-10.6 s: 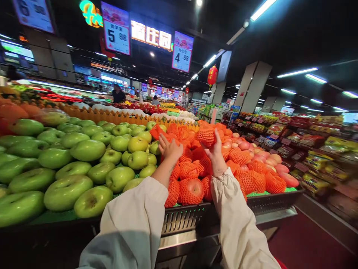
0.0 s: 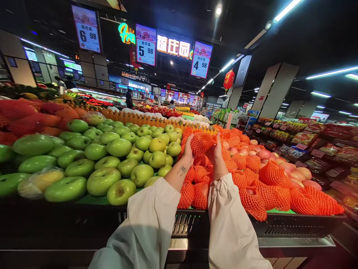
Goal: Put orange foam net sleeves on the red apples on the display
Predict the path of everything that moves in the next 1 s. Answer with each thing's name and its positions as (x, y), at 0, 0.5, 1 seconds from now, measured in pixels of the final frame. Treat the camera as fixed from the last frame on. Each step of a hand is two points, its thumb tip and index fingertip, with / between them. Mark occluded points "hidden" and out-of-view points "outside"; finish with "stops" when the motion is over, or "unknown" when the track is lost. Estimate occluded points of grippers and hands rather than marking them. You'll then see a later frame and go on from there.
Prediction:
right hand: (213, 132)/(204, 139) (200, 144)/(200, 143) (200, 145)/(202, 144)

